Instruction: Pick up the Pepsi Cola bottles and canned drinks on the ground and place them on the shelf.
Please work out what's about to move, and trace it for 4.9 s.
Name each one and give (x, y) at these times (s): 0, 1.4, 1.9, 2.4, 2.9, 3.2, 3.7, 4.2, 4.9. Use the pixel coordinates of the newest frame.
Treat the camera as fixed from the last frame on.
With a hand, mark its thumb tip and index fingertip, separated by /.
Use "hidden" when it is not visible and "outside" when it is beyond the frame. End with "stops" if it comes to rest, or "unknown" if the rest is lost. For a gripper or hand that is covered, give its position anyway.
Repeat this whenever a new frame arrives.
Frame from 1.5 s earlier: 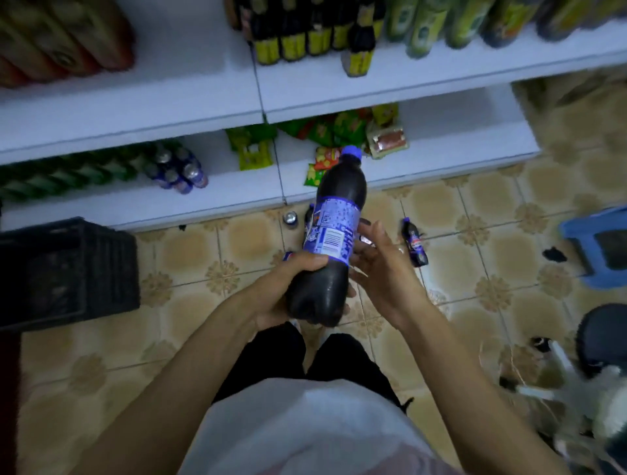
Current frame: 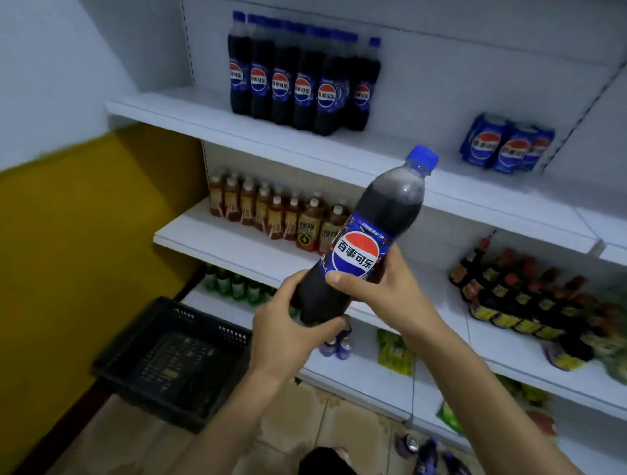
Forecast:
Pepsi bottle with blue cap: (362, 243) (363, 91) stops
left hand: (347, 321)/(324, 273) (333, 123)/(311, 96) (326, 126)/(312, 99) (324, 125)/(312, 100) (336, 132)/(309, 109) (347, 230)/(332, 197) (460, 416)/(464, 376) outside outside
right hand: (328, 276)/(355, 231) (346, 113)/(365, 96) (344, 116)/(362, 98) (344, 116)/(363, 102) (361, 130)/(378, 120) (394, 241)/(412, 233) outside outside outside

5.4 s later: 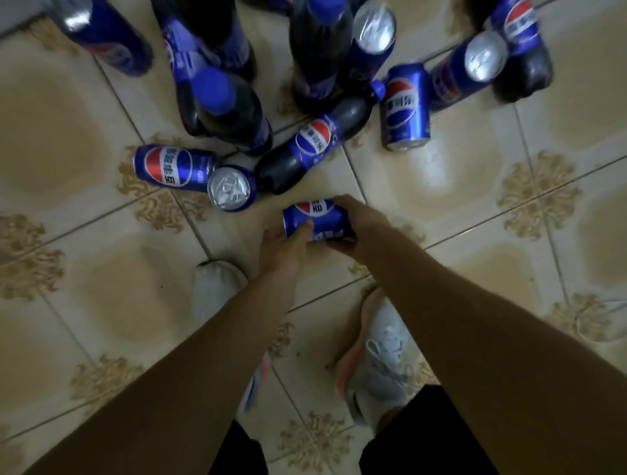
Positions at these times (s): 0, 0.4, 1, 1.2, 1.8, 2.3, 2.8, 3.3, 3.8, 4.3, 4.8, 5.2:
blue Pepsi can: (318, 220) (487, 418) hidden hidden hidden hidden hidden hidden hidden hidden hidden hidden
left hand: (306, 220)/(289, 227) (436, 265)/(373, 305) unknown

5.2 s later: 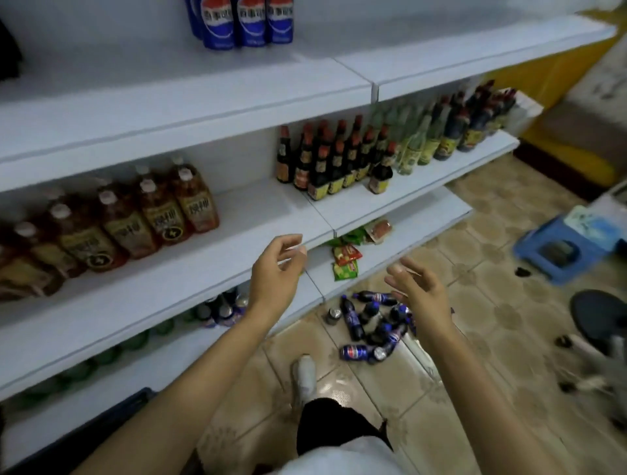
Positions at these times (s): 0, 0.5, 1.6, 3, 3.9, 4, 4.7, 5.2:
blue Pepsi can: (377, 355) (377, 355) (377, 356) (525, 178) outside (253, 1) (224, 25) (230, 14)
left hand: (302, 247)/(305, 237) (403, 302)/(409, 298) (380, 345)/(365, 354) (510, 158)/(499, 171) outside outside outside (195, 10)/(184, 40)
right hand: (394, 269)/(398, 259) (492, 312)/(489, 312) (388, 348)/(381, 355) (538, 193)/(554, 161) (266, 23)/outside (245, 30)/outside (212, 49)/(221, 4) (281, 8)/(279, 9)

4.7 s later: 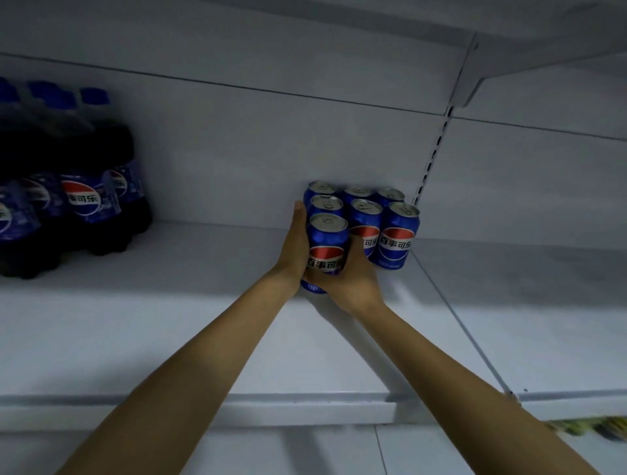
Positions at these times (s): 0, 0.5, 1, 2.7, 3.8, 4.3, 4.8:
blue Pepsi can: outside outside outside outside hidden outside (399, 267)
left hand: (305, 202)/(333, 209) (286, 257)/(272, 265) outside outside outside outside/(610, 418) (362, 254)/(296, 193)
right hand: (301, 275)/(331, 232) (385, 302)/(389, 273) outside outside outside outside (367, 274)/(386, 239)

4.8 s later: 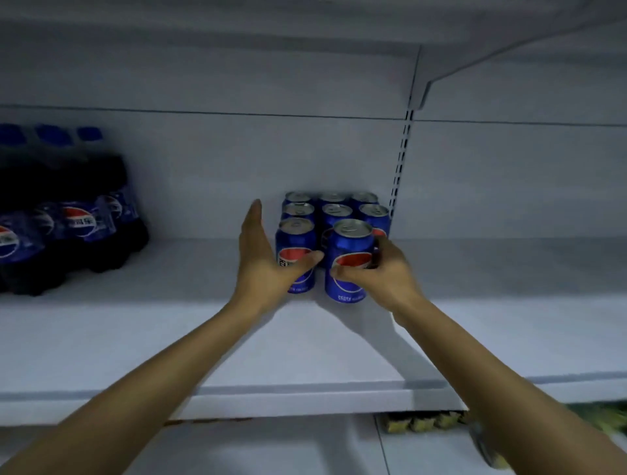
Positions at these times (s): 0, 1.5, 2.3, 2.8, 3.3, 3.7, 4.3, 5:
blue Pepsi can: (349, 261) (332, 265) stops
left hand: (321, 252)/(261, 202) outside/(598, 463) unknown
right hand: (332, 272)/(352, 239) outside unknown

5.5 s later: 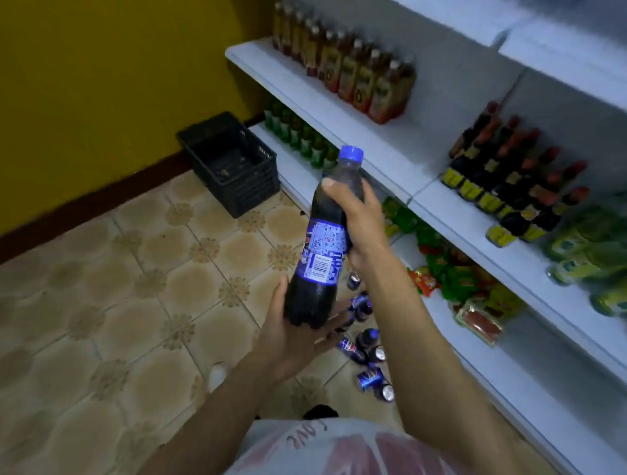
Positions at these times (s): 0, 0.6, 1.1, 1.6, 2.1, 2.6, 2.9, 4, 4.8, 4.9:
Pepsi bottle with blue cap: (324, 241) (135, 86) outside outside outside outside outside outside hidden hidden
left hand: (287, 276)/(337, 289) (117, 128)/(130, 128) (153, 23)/(146, 13) outside outside outside outside outside (297, 205)/(339, 194) (299, 216)/(338, 208)
right hand: (319, 189)/(330, 182) (130, 59)/(170, 81) outside outside outside outside outside outside (290, 213)/(317, 255) (298, 222)/(323, 262)

